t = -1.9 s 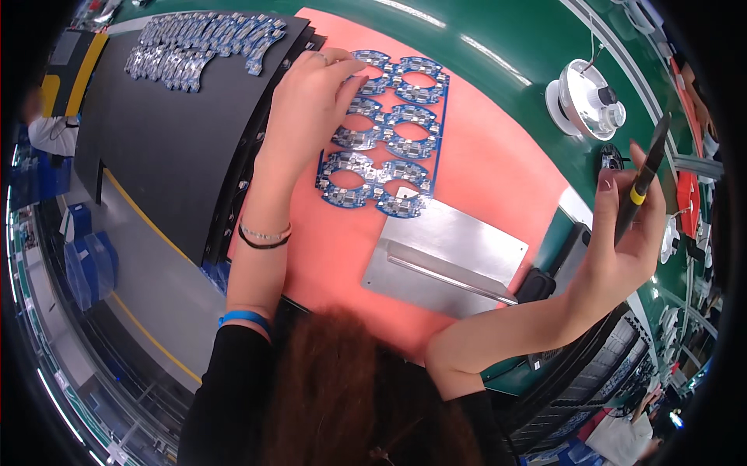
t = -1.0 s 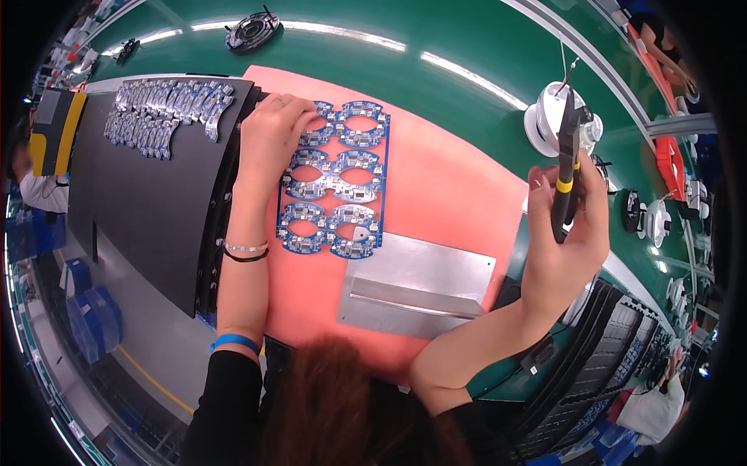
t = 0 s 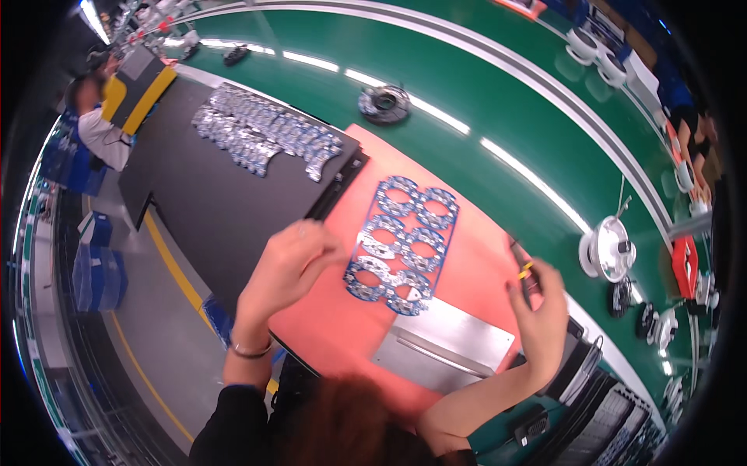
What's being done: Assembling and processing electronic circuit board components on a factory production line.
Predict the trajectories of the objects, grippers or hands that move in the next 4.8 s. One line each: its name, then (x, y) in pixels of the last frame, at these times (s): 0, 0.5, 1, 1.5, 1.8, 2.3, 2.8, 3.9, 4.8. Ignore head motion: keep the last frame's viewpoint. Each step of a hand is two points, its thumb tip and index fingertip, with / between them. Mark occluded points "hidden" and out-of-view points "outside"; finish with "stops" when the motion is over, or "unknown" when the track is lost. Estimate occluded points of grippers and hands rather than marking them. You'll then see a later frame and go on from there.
blue circuit board panel: (402, 243) (402, 243) (408, 246) (417, 246) (407, 256) (282, 369) (197, 371) (218, 354) (213, 352)
black and yellow cutting pliers: (526, 271) (468, 270) (461, 298) (468, 287) stops
left hand: (337, 252)/(334, 249) (193, 343)/(190, 337) (364, 252)/(363, 214) (361, 228)/(352, 184) (355, 228)/(347, 183) (233, 323)/(215, 300) (210, 378)/(213, 346) (233, 357)/(227, 333) (226, 359)/(218, 334)
right hand: (514, 284)/(530, 262) (457, 293)/(479, 257) (474, 275)/(500, 249) (408, 252)/(424, 221) (397, 251)/(415, 220) (315, 298)/(331, 246) (216, 333)/(206, 311) (227, 319)/(224, 317) (232, 320)/(227, 315)

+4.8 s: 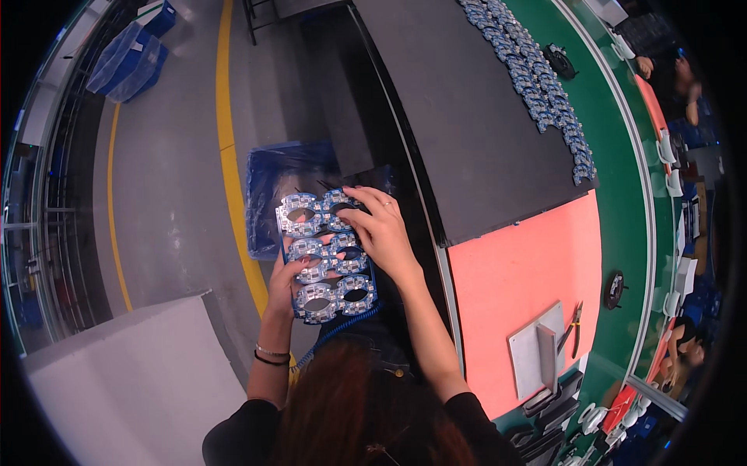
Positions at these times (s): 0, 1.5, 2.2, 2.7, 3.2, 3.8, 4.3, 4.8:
blue circuit board panel: (327, 256) (329, 243) (325, 241) (324, 240) (321, 235) (325, 230) (351, 219) (358, 220)
left hand: (305, 262)/(302, 220) (301, 248)/(299, 208) (300, 243)/(297, 207) (300, 242)/(298, 206) (293, 240)/(292, 204) (299, 234)/(301, 201) (329, 216)/(332, 180) (321, 195)/(347, 183)
right hand: (349, 219)/(347, 210) (356, 243)/(356, 237) (356, 242)/(354, 239) (359, 240)/(349, 235) (361, 230)/(359, 222) (348, 235)/(345, 229) (368, 220)/(366, 213) (361, 228)/(363, 220)

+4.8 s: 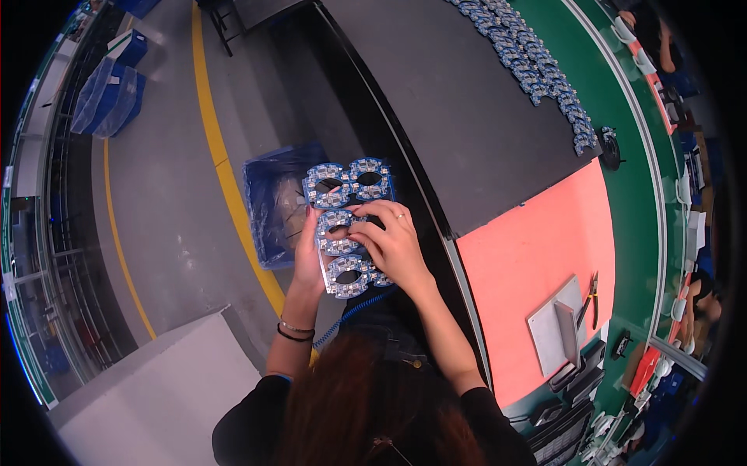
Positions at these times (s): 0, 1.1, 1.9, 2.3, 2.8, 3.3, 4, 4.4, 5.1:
blue circuit board panel: (353, 227) (358, 232) (358, 233) (356, 232) (341, 215) (339, 209) (337, 206) (303, 217) (295, 221)
left hand: (310, 208)/(335, 190) (312, 211)/(340, 197) (310, 211)/(345, 206) (309, 209)/(339, 195) (290, 199)/(320, 178) (286, 193)/(318, 171) (290, 194)/(316, 168) (275, 206)/(285, 184) (264, 201)/(285, 183)
right hand: (357, 235)/(357, 227) (339, 239)/(331, 231) (349, 250)/(348, 244) (350, 242)/(349, 235) (349, 260)/(345, 254) (344, 268)/(326, 261) (353, 271)/(356, 264) (333, 274)/(335, 269) (316, 283)/(313, 274)

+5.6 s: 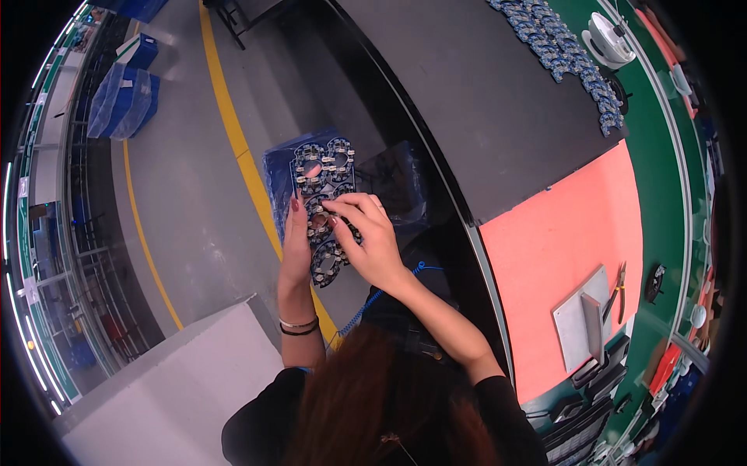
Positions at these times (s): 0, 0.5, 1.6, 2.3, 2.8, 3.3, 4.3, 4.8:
blue circuit board panel: (326, 207) (328, 206) (300, 217) (321, 216) (319, 219) (312, 224) stops
left hand: (293, 197)/(313, 172) (302, 194)/(318, 169) (251, 207)/(267, 184) (261, 208)/(293, 173) (261, 211)/(288, 178) (254, 217)/(282, 183) stops
right hand: (336, 224)/(327, 204) (342, 222)/(331, 209) (358, 239)/(349, 228) (345, 282)/(332, 279) (350, 270)/(346, 267) (358, 257)/(352, 255) (364, 260)/(364, 256) (370, 252)/(367, 245)

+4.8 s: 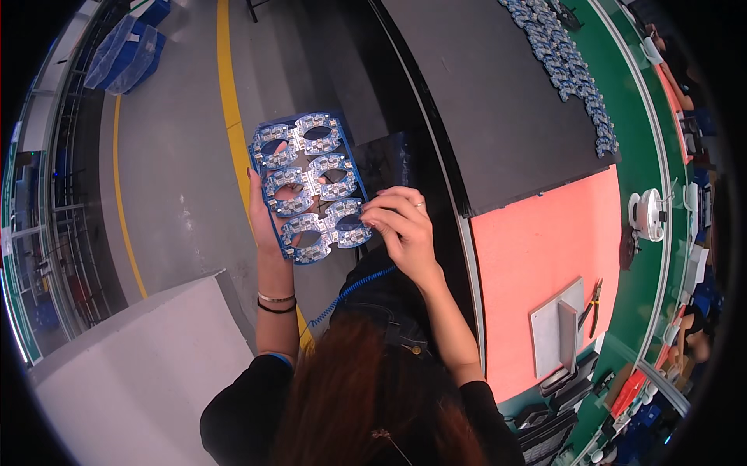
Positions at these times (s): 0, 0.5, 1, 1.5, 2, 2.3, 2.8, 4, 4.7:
blue circuit board panel: (309, 186) (307, 190) (283, 177) (395, 132) (618, 238) (585, 206) stops
black and yellow cutting pliers: (594, 305) (594, 305) (594, 305) (594, 305) (580, 303) (604, 321) (665, 290) (693, 336) (663, 318)
left hand: (254, 167)/(289, 142) (252, 172)/(286, 148) (277, 176)/(269, 150) (317, 110)/(347, 66) (649, 214)/(640, 213) (614, 198)/(605, 181) (651, 264)/(654, 252) (382, 239)/(372, 235) (612, 247)/(615, 243)
right hand: (369, 222)/(367, 214) (366, 230)/(369, 224) (390, 223)/(394, 208) (583, 320)/(611, 314) (578, 327)/(594, 303) (601, 343)/(614, 333) (667, 308)/(675, 297) unknown

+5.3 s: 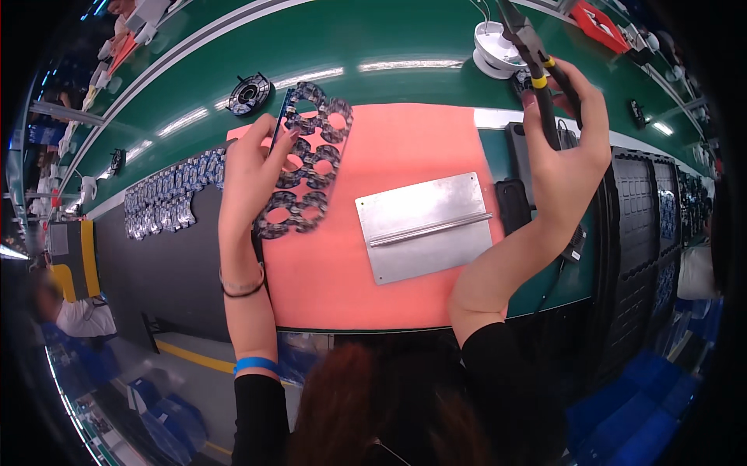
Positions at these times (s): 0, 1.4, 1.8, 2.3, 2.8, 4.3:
blue circuit board panel: (301, 161) (446, 198) (429, 182) (409, 181) stops
black and yellow cutting pliers: (543, 76) (593, 101) (592, 100) (588, 99) (569, 88) (498, 72)
left hand: (294, 133)/(285, 141) (460, 180)/(456, 173) (454, 144)/(443, 131) (405, 147)/(397, 127) (359, 242)/(356, 258) (363, 196)/(353, 201)
right hand: (529, 102)/(553, 60) (564, 109)/(592, 88) (570, 125)/(593, 92) (561, 111)/(588, 88) (542, 100)/(566, 75) (486, 91)/(500, 65)

